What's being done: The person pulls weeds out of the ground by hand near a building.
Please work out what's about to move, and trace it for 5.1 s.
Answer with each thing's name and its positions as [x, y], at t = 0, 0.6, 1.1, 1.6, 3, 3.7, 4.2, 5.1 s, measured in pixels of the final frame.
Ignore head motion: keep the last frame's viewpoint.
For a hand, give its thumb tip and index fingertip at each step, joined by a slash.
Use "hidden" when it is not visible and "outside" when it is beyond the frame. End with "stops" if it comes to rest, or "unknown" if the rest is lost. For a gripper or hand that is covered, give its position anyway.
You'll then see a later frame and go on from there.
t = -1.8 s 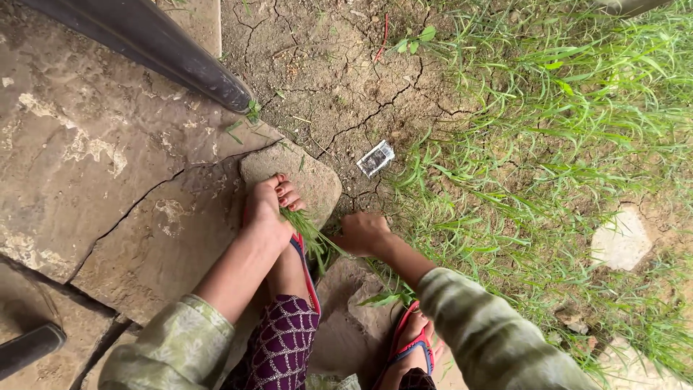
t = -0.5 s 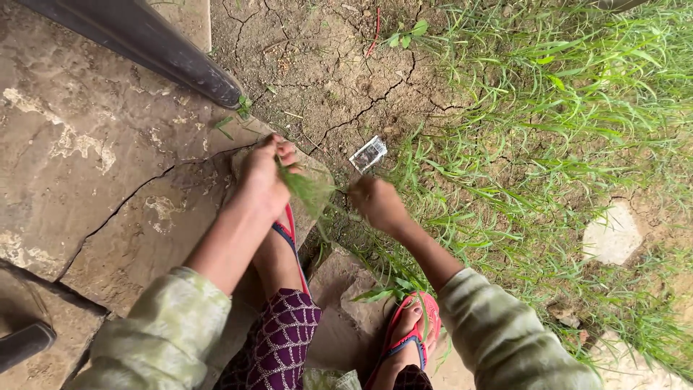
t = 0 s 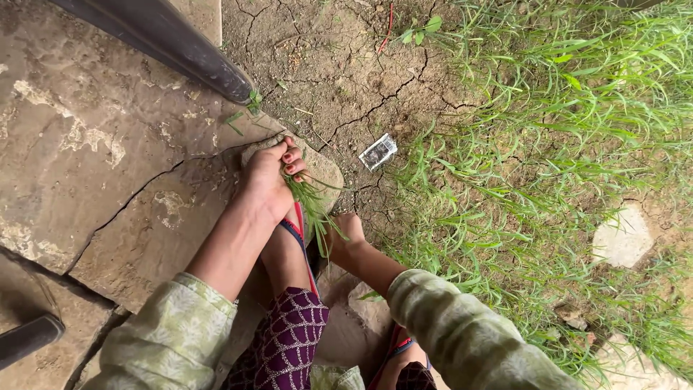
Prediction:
bunch of green grass weeds: [309, 199] [328, 229] [355, 224] [341, 230] [331, 271] [361, 236] [355, 217] [346, 243]
left hand: [285, 138]/[287, 144] [332, 170]/[337, 176] [345, 177]/[350, 183] [335, 173]/[337, 185] [345, 225]/[346, 228] [361, 177]/[372, 178] [341, 162]/[352, 174] [346, 189]/[360, 189]
right hand: [332, 245]/[334, 238] [373, 189]/[367, 190] [363, 194]/[365, 162] [365, 253]/[364, 253] [380, 235]/[385, 243] [367, 207]/[369, 210] [412, 188]/[414, 197] [381, 221]/[401, 220]

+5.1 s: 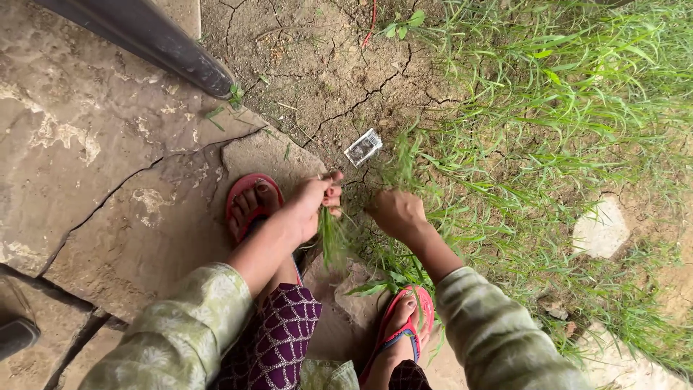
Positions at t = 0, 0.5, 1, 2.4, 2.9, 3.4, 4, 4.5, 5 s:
bunch of green grass weeds: [329, 233] [330, 245] [330, 244] [341, 241] [335, 230] [325, 241] [335, 240] [335, 226] [333, 234]
left hand: [328, 180]/[341, 179] [336, 190]/[347, 191] [344, 184]/[354, 187] [348, 186]/[362, 188] [319, 179]/[328, 187] [326, 184]/[330, 190] [338, 178]/[351, 188] [325, 183]/[332, 188] [323, 175]/[336, 185]
right hand: [363, 210]/[383, 209] [378, 205]/[389, 212] [343, 196]/[347, 194] [351, 190]/[343, 203] [380, 180]/[380, 161] [366, 163]/[372, 171] [353, 186]/[349, 202] [346, 195]/[337, 196] [394, 153]/[394, 135]

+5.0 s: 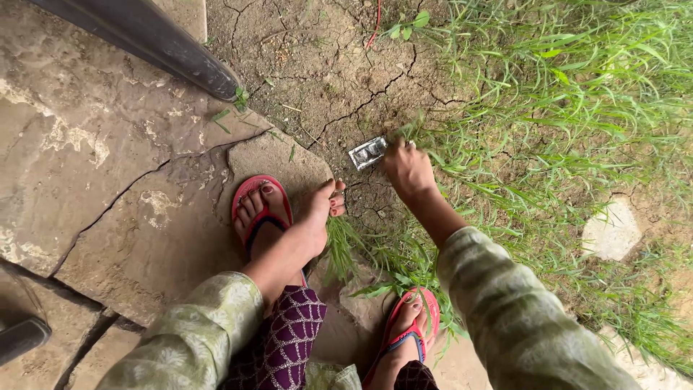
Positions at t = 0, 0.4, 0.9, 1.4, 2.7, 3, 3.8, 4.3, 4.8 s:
left hand: [330, 181]/[342, 191] [332, 181]/[342, 193] [363, 192]/[368, 196] [341, 191]/[347, 193] [326, 182]/[334, 191] [332, 188]/[336, 194] [334, 188]/[342, 192] [341, 187]/[348, 192] [332, 181]/[343, 185]
right hand: [401, 158]/[401, 140] [395, 161]/[395, 163] [369, 191]/[363, 200] [380, 175]/[400, 170] [361, 182]/[354, 193] [362, 172]/[370, 182] [363, 186]/[356, 182] [389, 154]/[393, 160] [339, 193]/[344, 198]

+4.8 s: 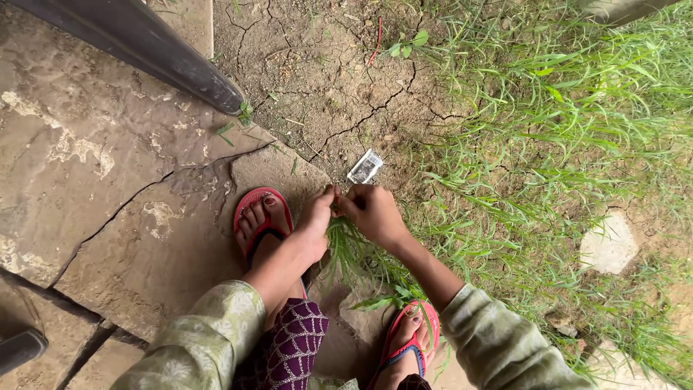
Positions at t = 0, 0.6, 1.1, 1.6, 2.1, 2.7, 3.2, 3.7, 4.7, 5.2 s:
bunch of green grass weeds: [343, 237] [329, 226] [334, 227] [340, 221] [336, 220] [340, 219] [352, 219] [356, 223] [353, 226] [366, 209]
left hand: [334, 190]/[344, 194] [319, 175]/[318, 181] [319, 173]/[327, 177] [326, 168]/[335, 173] [335, 164]/[337, 169] [331, 149]/[347, 160] [336, 165]/[348, 179] [346, 164]/[357, 180] [351, 166]/[359, 182] [369, 153]/[383, 157]
right hand: [341, 201]/[345, 207] [350, 149]/[350, 135] [330, 199]/[326, 208] [354, 144]/[364, 154] [381, 163]/[380, 147] [338, 176]/[338, 168] [418, 179]/[406, 151] [400, 164]/[405, 151] [404, 154]/[401, 164] [373, 154]/[365, 164]

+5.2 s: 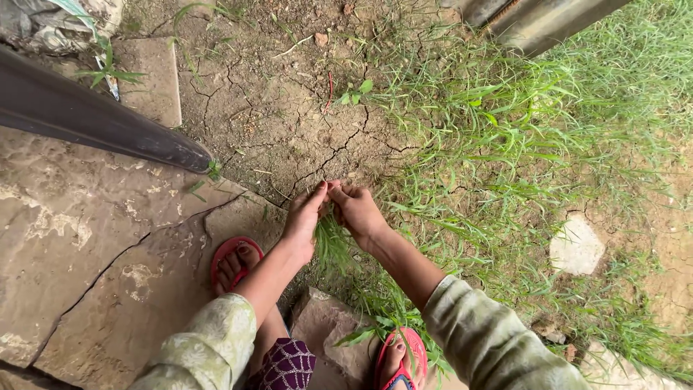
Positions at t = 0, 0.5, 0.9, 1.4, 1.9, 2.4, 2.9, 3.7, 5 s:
bunch of green grass weeds: [330, 236] [331, 242] [333, 244] [326, 249] [325, 246] [329, 245] [335, 242] [347, 251] [332, 237]
left hand: [324, 185]/[338, 187] [321, 188]/[332, 198] [321, 195]/[331, 205] [317, 198]/[331, 209] [312, 198]/[324, 212] [309, 204]/[321, 208] [330, 199]/[334, 205] [340, 193]/[349, 204] [318, 189]/[326, 200]
right hand: [331, 186]/[325, 195] [350, 190]/[345, 195] [382, 185]/[391, 180] [388, 179]/[395, 178] [340, 203]/[346, 211] [344, 195]/[340, 194] [381, 175]/[390, 186] [345, 200]/[349, 201] [355, 182]/[361, 181]

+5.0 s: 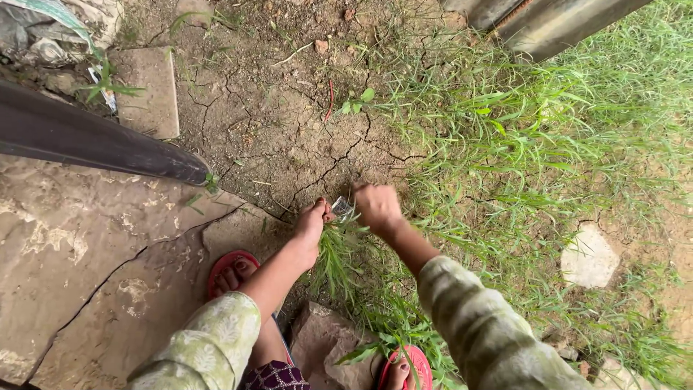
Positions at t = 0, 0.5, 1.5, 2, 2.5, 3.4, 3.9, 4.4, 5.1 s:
bunch of green grass weeds: [335, 255] [329, 268] [326, 244] [341, 249] [343, 253] [345, 256] [337, 270] [342, 272] [341, 254]
left hand: [320, 205]/[329, 217] [316, 202]/[326, 202] [312, 195]/[320, 200] [317, 199]/[329, 210] [329, 205]/[338, 216] [341, 195]/[353, 201] [340, 213]/[348, 222] [344, 213]/[350, 226] [325, 204]/[334, 212]
right hand: [358, 198]/[364, 196] [324, 224]/[325, 216] [324, 192]/[324, 194] [400, 189]/[392, 174] [390, 195]/[396, 188] [344, 209]/[342, 200] [386, 209]/[406, 200] [387, 211]/[381, 208] [367, 230]/[382, 241]

